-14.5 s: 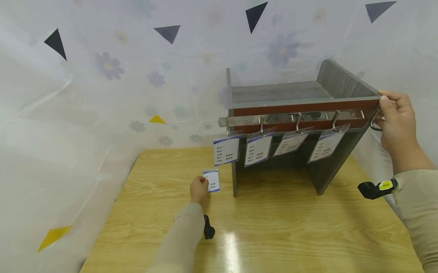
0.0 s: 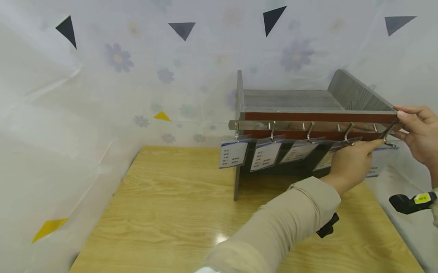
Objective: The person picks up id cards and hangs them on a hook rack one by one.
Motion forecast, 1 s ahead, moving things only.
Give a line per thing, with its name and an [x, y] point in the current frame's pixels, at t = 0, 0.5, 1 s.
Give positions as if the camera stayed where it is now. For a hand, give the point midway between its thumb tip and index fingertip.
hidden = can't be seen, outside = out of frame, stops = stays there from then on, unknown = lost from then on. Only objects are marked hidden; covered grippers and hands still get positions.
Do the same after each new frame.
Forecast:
white and blue ID card in clear sleeve: [377, 161] [374, 160] [368, 159]
left hand: [380, 145] [378, 145] [372, 151]

